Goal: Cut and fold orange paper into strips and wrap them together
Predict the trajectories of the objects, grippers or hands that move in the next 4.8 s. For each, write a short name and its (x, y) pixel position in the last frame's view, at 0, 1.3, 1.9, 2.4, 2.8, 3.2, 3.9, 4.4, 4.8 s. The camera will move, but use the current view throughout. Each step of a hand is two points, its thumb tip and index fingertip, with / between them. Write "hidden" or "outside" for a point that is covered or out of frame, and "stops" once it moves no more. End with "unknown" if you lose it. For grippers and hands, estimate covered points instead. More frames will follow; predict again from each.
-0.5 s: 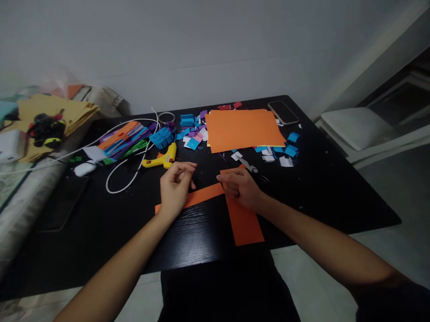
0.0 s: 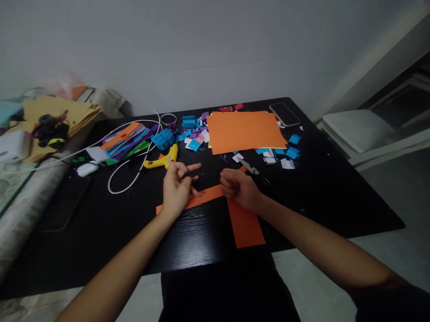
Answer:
narrow folded orange paper strip: (193, 200) (213, 193) (211, 194) (211, 195) (210, 195) (211, 196) (192, 205) (196, 208) (194, 211)
left hand: (194, 179)/(184, 171) (214, 192)/(210, 191) (213, 190)/(209, 189) (211, 188)/(209, 187) (216, 199)/(211, 194) (215, 200)/(214, 192) (208, 178)/(204, 178) (212, 179)/(206, 183) (214, 187)/(208, 191)
right hand: (220, 175)/(235, 182) (222, 176)/(218, 171) (214, 187)/(212, 186) (215, 183)/(212, 184) (222, 181)/(216, 183) (220, 179)/(215, 181) (213, 185)/(209, 169) (215, 196)/(207, 176) (215, 198)/(212, 182)

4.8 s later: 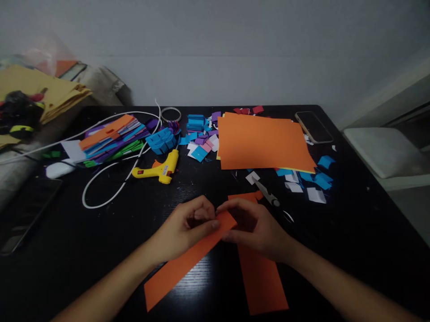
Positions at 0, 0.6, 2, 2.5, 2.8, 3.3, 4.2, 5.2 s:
narrow folded orange paper strip: (190, 258) (193, 254) (199, 260) (204, 258) (204, 259) (204, 259) (218, 284) (247, 265)
left hand: (221, 221)/(211, 223) (225, 226)/(216, 228) (219, 222)/(225, 210) (220, 222)/(226, 210) (222, 222)/(226, 211) (221, 223)/(226, 211) (226, 222)/(219, 222) (219, 210)/(215, 219)
right hand: (221, 240)/(218, 212) (223, 223)/(225, 204) (226, 217)/(228, 206) (227, 216)/(231, 204) (228, 215)/(230, 205) (230, 211)/(230, 204) (222, 223)/(226, 199) (219, 227)/(217, 225)

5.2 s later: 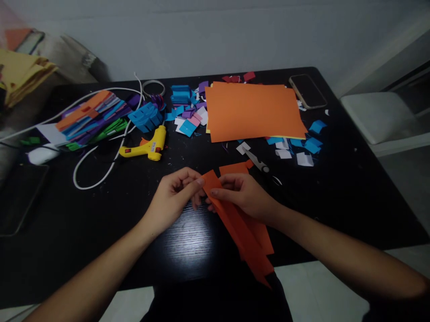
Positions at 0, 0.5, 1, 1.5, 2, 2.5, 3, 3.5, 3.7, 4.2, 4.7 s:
narrow folded orange paper strip: (235, 222) (219, 199) (200, 179) (191, 218) (193, 215) (191, 222) (202, 239) (184, 232) (183, 228) (182, 228) (180, 228)
left hand: (208, 179)/(205, 187) (188, 168)/(186, 180) (164, 156)/(163, 164) (200, 206)/(207, 202) (216, 211)/(214, 206) (219, 199)/(216, 205) (223, 194)/(217, 201) (215, 190)/(212, 197) (215, 189)/(213, 197) (213, 189)/(211, 199) (212, 193)/(209, 200)
right hand: (208, 192)/(208, 193) (207, 198)/(208, 198) (209, 201)/(211, 197) (211, 221)/(208, 198) (214, 188)/(222, 173) (219, 180)/(223, 175) (214, 188)/(221, 187) (214, 194)/(214, 186) (212, 195)/(212, 185) (212, 195)/(213, 187) (213, 196)/(214, 191)

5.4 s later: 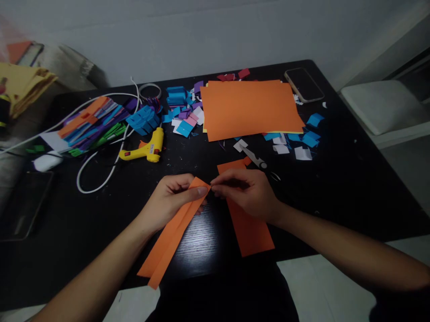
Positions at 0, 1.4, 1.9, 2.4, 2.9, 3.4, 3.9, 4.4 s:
narrow folded orange paper strip: (177, 230) (183, 231) (183, 233) (187, 233) (185, 229) (188, 217) (193, 187) (195, 190)
left hand: (208, 189)/(205, 197) (210, 191)/(207, 198) (213, 192)/(209, 203) (213, 188)/(210, 199) (214, 190)/(212, 196) (215, 193)/(209, 203) (196, 194)/(187, 203) (186, 195)/(190, 190)
right hand: (211, 191)/(210, 186) (210, 192)/(209, 189) (211, 194)/(214, 196) (211, 190)/(215, 192) (216, 181)/(219, 185) (212, 178)/(217, 185) (222, 168)/(224, 168) (207, 195)/(204, 198)

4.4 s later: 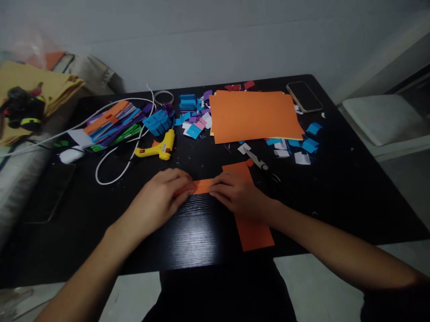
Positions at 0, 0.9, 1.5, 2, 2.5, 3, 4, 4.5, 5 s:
left hand: (193, 190)/(197, 186) (194, 198)/(198, 189) (191, 196)/(195, 193) (190, 197)/(197, 190) (190, 198)/(199, 193) (194, 201)/(202, 193) stops
right hand: (212, 191)/(209, 195) (212, 192)/(211, 196) (213, 192)/(208, 195) (213, 192)/(209, 195) (215, 192)/(212, 195) (220, 191)/(216, 196) (220, 192)/(215, 196) (221, 195)/(217, 194) (223, 197)/(211, 187)

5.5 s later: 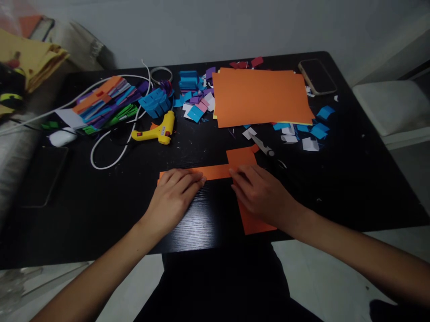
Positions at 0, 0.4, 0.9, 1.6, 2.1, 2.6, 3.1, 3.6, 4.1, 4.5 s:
left hand: (198, 189)/(207, 180) (198, 189)/(207, 181) (188, 188)/(197, 181) (173, 191)/(183, 185) (155, 193)/(169, 186) (188, 197)/(194, 183) (195, 198)/(193, 180) (194, 197)/(185, 176) (175, 196)/(169, 178) (175, 196)/(169, 179)
right hand: (234, 184)/(230, 171) (218, 193)/(213, 176) (208, 197)/(204, 180) (205, 194)/(196, 175) (207, 194)/(191, 175) (207, 191)/(194, 176) (217, 189)/(216, 177) (226, 189)/(229, 172) (225, 189)/(229, 172) (178, 202)/(186, 180)

